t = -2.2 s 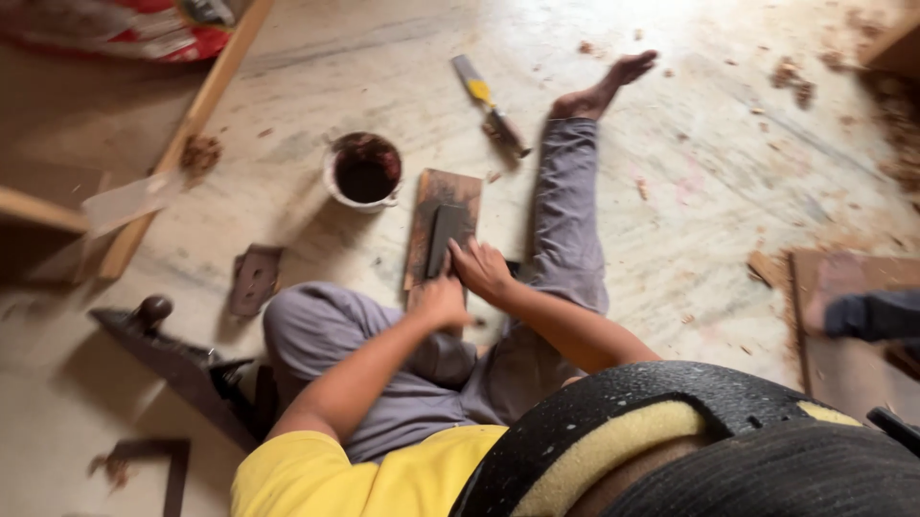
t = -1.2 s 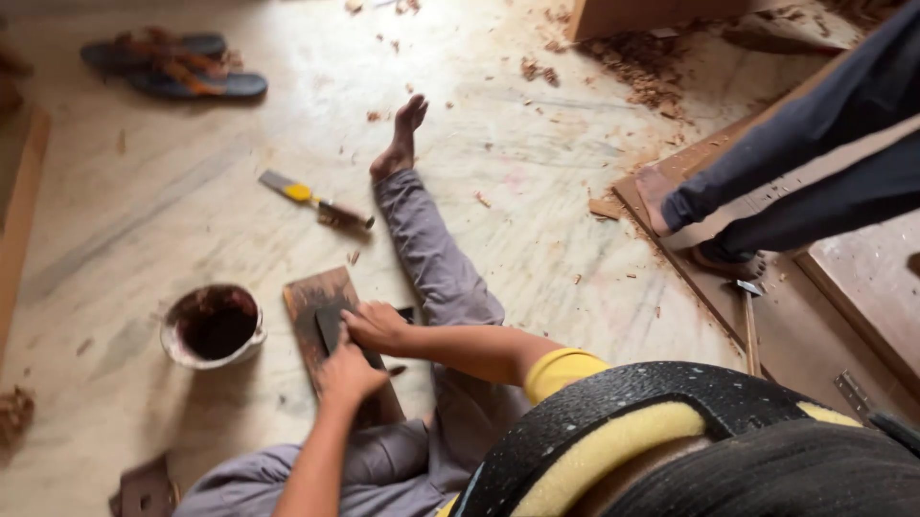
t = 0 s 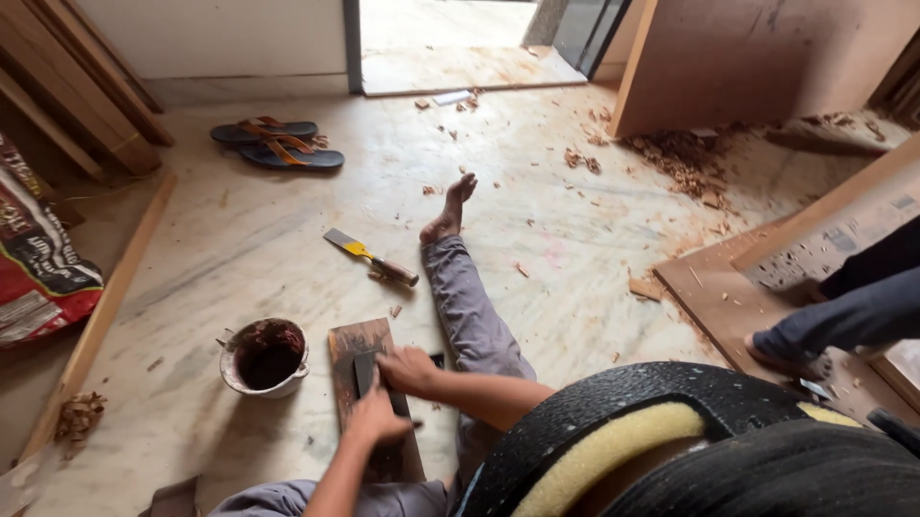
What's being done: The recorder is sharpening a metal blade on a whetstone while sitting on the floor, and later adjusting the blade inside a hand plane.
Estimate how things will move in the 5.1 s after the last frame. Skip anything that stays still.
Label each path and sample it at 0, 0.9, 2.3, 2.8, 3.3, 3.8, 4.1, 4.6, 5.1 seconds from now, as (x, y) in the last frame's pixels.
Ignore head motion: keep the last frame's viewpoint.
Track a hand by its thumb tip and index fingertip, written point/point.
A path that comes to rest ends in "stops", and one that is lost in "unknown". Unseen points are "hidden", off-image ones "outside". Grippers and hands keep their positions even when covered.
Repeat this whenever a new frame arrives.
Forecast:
slotted metal plane blade: (405, 369) (389, 364) (319, 352) (317, 342) (309, 354) (317, 346) (320, 351) (357, 347) (378, 367)
stained white cup: (264, 359) (264, 359) (291, 347) (292, 349) (292, 346) (294, 348) (292, 344) (271, 340) (262, 335)
left hand: (420, 427)/(376, 381) (355, 401)/(332, 403) (260, 376)/(245, 364) (263, 377)/(245, 366) (261, 377)/(244, 365) (260, 377)/(243, 364) (260, 375)/(241, 368) (238, 360)/(214, 374) (223, 377)/(213, 387)
right hand: (383, 376)/(382, 360) (383, 363)/(381, 362) (314, 358)/(314, 343) (331, 343)/(329, 325) (306, 358)/(302, 345) (321, 348)/(317, 333) (317, 350)/(311, 340) (369, 350)/(362, 334) (396, 373)/(381, 361)

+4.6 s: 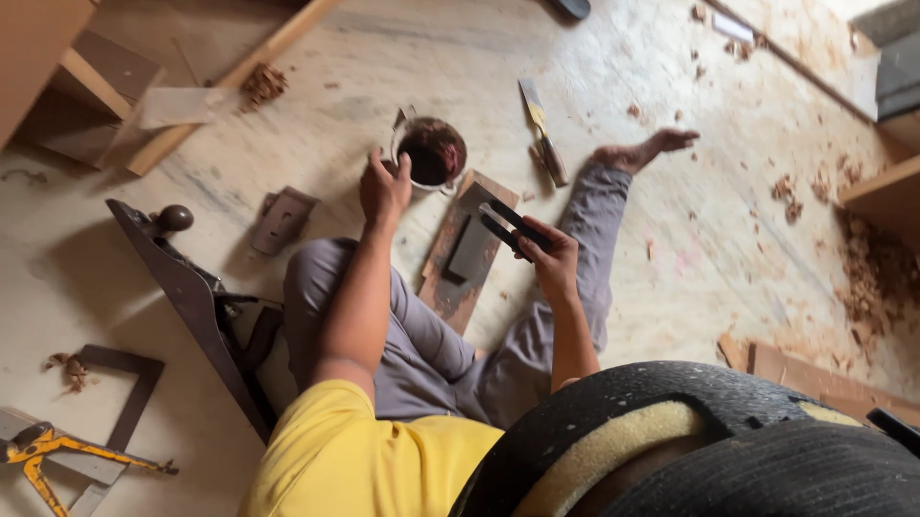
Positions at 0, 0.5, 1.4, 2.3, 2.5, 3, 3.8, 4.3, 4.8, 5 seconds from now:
slotted metal plane blade: (510, 227) (517, 258) (528, 267) (529, 263) (529, 264) stops
left hand: (407, 155)/(379, 150) (383, 158)/(370, 159) (504, 235)/(485, 238) (503, 228)/(486, 245) (506, 229)/(485, 247) (508, 229)/(483, 248) (511, 229)/(476, 254) stops
right hand: (520, 238)/(522, 219) (525, 274)/(524, 256) (527, 289)/(530, 263) (528, 291)/(536, 267) stops

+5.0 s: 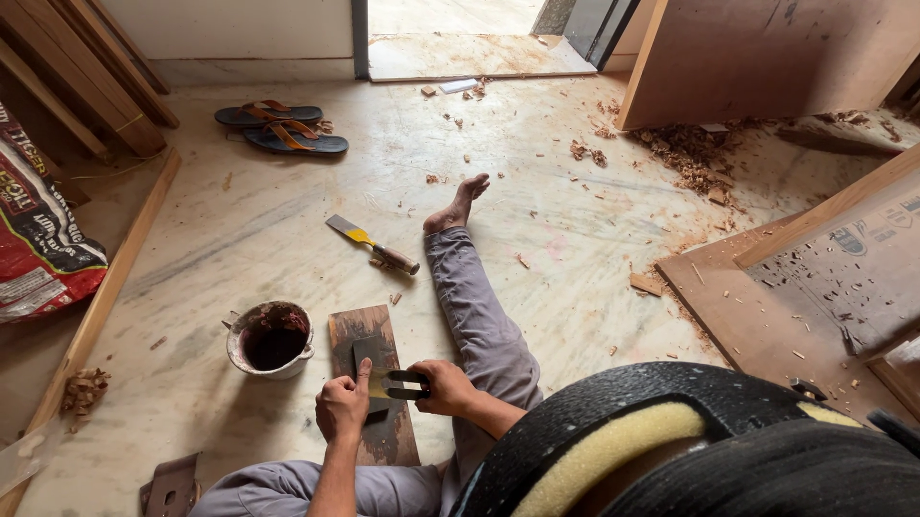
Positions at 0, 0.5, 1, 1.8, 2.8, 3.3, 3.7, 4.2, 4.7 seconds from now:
slotted metal plane blade: (402, 383) (401, 384) (400, 384) (401, 375) (409, 357) (390, 389) (392, 393) (399, 388) (401, 382)
left hand: (370, 361)/(356, 404) (364, 359)/(353, 404) (363, 362)/(349, 408) (348, 361)/(354, 398) (362, 377)/(366, 377) (370, 376)/(363, 384) (364, 375)/(360, 393) (359, 367)/(373, 385) (377, 364)/(374, 385)
right hand: (421, 404)/(409, 374) (407, 410)/(394, 360) (409, 404)/(398, 370) (414, 391)/(397, 355) (417, 378)/(406, 365) (397, 401)/(380, 396) (398, 403)/(383, 403) (401, 396)/(393, 398) (405, 390)/(401, 395)

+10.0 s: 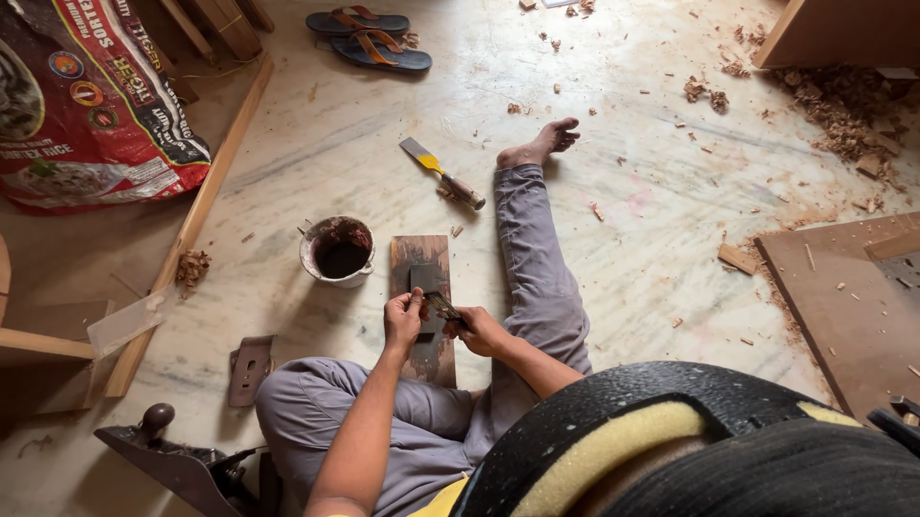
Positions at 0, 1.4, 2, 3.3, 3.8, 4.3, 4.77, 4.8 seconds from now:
right hand: (449, 323)/(446, 326) (446, 319)/(440, 312) (444, 317)/(436, 313) (455, 304)/(436, 299) (450, 308)/(427, 302) (439, 312)/(424, 287) (451, 308)/(429, 309) (449, 309)/(428, 305)

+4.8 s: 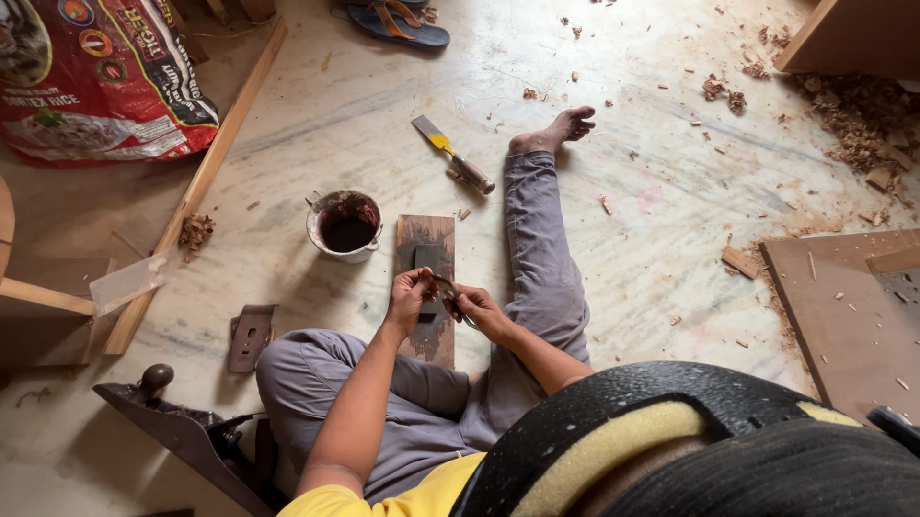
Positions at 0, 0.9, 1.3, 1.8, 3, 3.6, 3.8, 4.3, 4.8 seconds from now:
slotted metal plane blade: (450, 297) (477, 301) (479, 303) (476, 291) (461, 274) (462, 292) (454, 255) (458, 262) (459, 270)
left hand: (430, 270)/(436, 283) (449, 339)/(447, 304) (468, 349)/(442, 288) (472, 350)/(437, 284) (463, 325)/(424, 264) (460, 342)/(429, 299) (453, 299)/(422, 251) (454, 304)/(425, 262) (457, 319)/(420, 260)
right hand: (461, 297)/(439, 292) (455, 305)/(453, 288) (460, 302)/(450, 280) (454, 297)/(445, 276) (443, 276)/(434, 258) (441, 297)/(429, 274) (437, 254)/(430, 239) (440, 262)/(435, 249) (437, 272)/(430, 250)

